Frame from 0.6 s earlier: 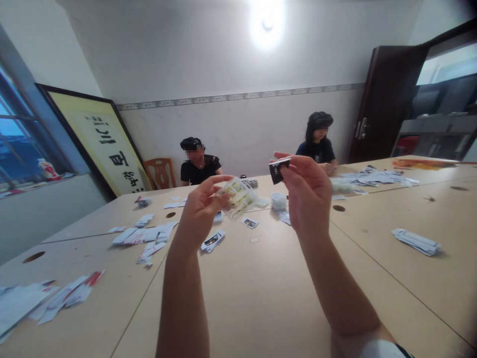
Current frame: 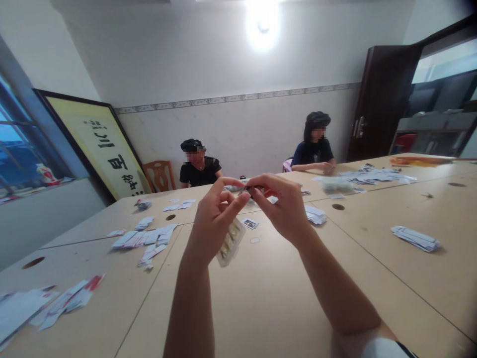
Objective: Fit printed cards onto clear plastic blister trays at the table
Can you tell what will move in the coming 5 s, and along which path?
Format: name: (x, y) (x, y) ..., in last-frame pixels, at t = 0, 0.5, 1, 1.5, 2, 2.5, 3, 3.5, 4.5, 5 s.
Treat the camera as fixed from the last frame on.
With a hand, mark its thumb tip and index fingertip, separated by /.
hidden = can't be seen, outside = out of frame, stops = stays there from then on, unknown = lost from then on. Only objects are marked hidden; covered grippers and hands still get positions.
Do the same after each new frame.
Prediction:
black printed label card: (251, 190) (256, 199) (258, 204) (255, 204) (266, 189) (265, 194) (285, 184) (277, 188) (265, 192) (263, 197)
clear plastic blister tray: (230, 241) (229, 244) (221, 260) (226, 244) (223, 219) (245, 211) (251, 208) (252, 206) (254, 199) (263, 206)
left hand: (249, 193)/(242, 189) (249, 195)/(237, 209) (256, 200)/(242, 214) (250, 196)/(240, 214) (226, 179)/(233, 201) (249, 183)/(252, 182) (255, 186)/(246, 174) unknown
right hand: (253, 191)/(245, 190) (255, 193)/(245, 193) (259, 199)/(259, 195) (254, 198)/(254, 200) (267, 184)/(269, 185) (259, 187)/(264, 188) (277, 175)/(285, 180) (273, 182)/(279, 183) (264, 186)/(267, 190) (265, 193)/(266, 196)

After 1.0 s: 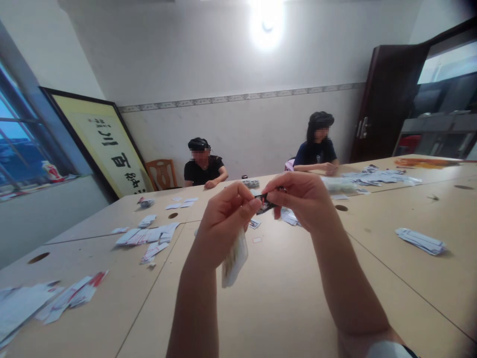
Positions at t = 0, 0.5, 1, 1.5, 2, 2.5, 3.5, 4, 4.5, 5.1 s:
black printed label card: (265, 203) (261, 203) (271, 188) (271, 193) (292, 184) (284, 188) (271, 191) (270, 196) stops
clear plastic blister tray: (234, 259) (235, 242) (231, 218) (254, 210) (259, 207) (260, 204) (264, 197) (275, 204) (284, 205) (285, 204)
left hand: (263, 199)/(248, 213) (256, 195)/(246, 213) (232, 177)/(237, 201) (254, 182)/(257, 181) (260, 185)/(251, 173) unknown
right hand: (266, 198)/(266, 194) (260, 197)/(260, 200) (273, 183)/(275, 185) (266, 186)/(270, 187) (284, 174)/(291, 180) (280, 181)/(286, 182) (270, 185)/(273, 189) (272, 192)/(272, 195) (276, 192)/(275, 197) (277, 192)/(276, 197)

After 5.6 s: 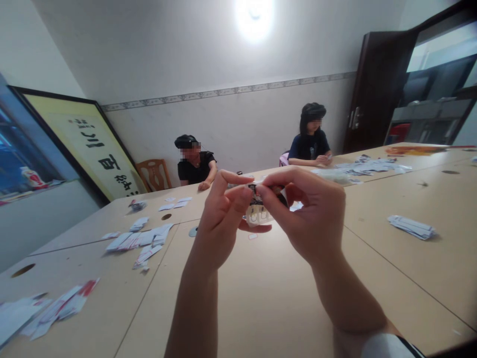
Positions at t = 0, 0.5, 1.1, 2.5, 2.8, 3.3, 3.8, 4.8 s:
black printed label card: (259, 194) (260, 194) (261, 194) (259, 191) (252, 187) (248, 187) stops
clear plastic blister tray: (258, 208) (258, 208) (259, 208) (252, 204) (248, 200) (245, 200) stops
left hand: (254, 188)/(250, 187) (255, 188)/(250, 188) (255, 187)/(250, 187) (252, 180)/(242, 188) (249, 181)/(240, 186) (244, 181)/(239, 185) stops
right hand: (262, 189)/(261, 194) (262, 188)/(263, 194) (262, 189)/(262, 193) (254, 187)/(256, 192) (249, 183)/(250, 187) (245, 182)/(247, 186) stops

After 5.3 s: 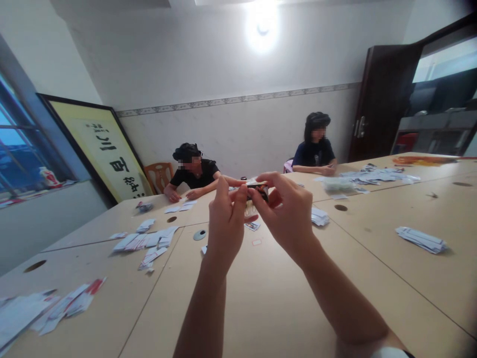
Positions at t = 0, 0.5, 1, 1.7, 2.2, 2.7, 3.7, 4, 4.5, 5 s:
left hand: (251, 183)/(244, 187) (250, 182)/(242, 185) (245, 179)/(238, 187) (244, 184)/(235, 190) (247, 185)/(238, 192) (252, 186)/(243, 194) (252, 190)/(242, 195) (253, 188)/(244, 195) (250, 189)/(239, 195) (241, 184)/(234, 192)
right hand: (252, 189)/(256, 185) (252, 189)/(254, 184) (255, 191)/(261, 186) (271, 181)/(274, 190) (272, 180)/(275, 191) (270, 179)/(276, 190) (269, 181)/(275, 191) (269, 180)/(276, 191) (269, 181)/(280, 192) (278, 173)/(277, 186)

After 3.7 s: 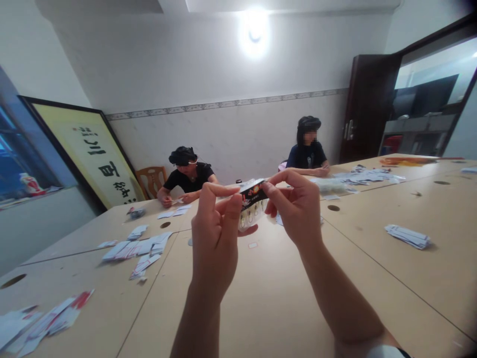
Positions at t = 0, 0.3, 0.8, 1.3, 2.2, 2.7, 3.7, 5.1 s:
black printed label card: (253, 193) (254, 192) (257, 193) (253, 194) (237, 194) (182, 200) (219, 217) (231, 210)
clear plastic blister tray: (252, 208) (253, 207) (256, 207) (253, 206) (238, 206) (182, 206) (219, 220) (231, 213)
left hand: (246, 193)/(237, 198) (246, 191)/(238, 199) (244, 192)/(234, 198) (235, 187)/(228, 195) (236, 203)/(225, 192) (199, 202)/(184, 189) (209, 212)/(206, 214) (258, 213)/(255, 207)
right hand: (263, 184)/(269, 194) (263, 183)/(269, 194) (262, 184)/(274, 195) (271, 175)/(271, 189) (257, 198)/(259, 186) (249, 202)/(249, 191) (286, 183)/(287, 172) (326, 154)/(326, 152)

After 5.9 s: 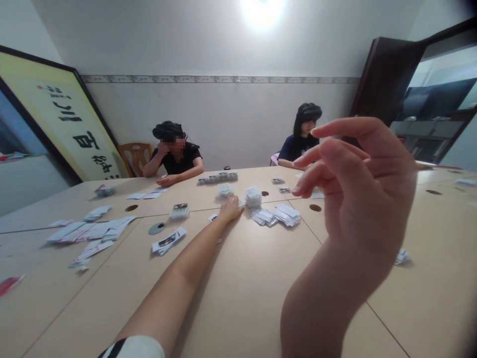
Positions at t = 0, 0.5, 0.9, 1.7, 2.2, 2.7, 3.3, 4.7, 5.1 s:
clear plastic blister tray: (240, 202) (231, 184) (208, 165) (199, 179) (209, 182) (207, 180) (212, 176) stops
left hand: (243, 206)/(239, 200) (237, 185)/(232, 174) (219, 195)/(177, 130) (168, 189)/(159, 140) (158, 176)/(178, 149) (138, 182)/(156, 145) (148, 180)/(164, 146) (146, 184)/(154, 146) (146, 183)/(156, 152)
right hand: (320, 138)/(318, 137) (298, 148)/(303, 148) (219, 165)/(237, 154) (180, 189)/(200, 179) (180, 191)/(199, 162) (171, 196)/(183, 162) (167, 185)/(188, 155) (167, 189)/(186, 150) (174, 187)/(187, 153)

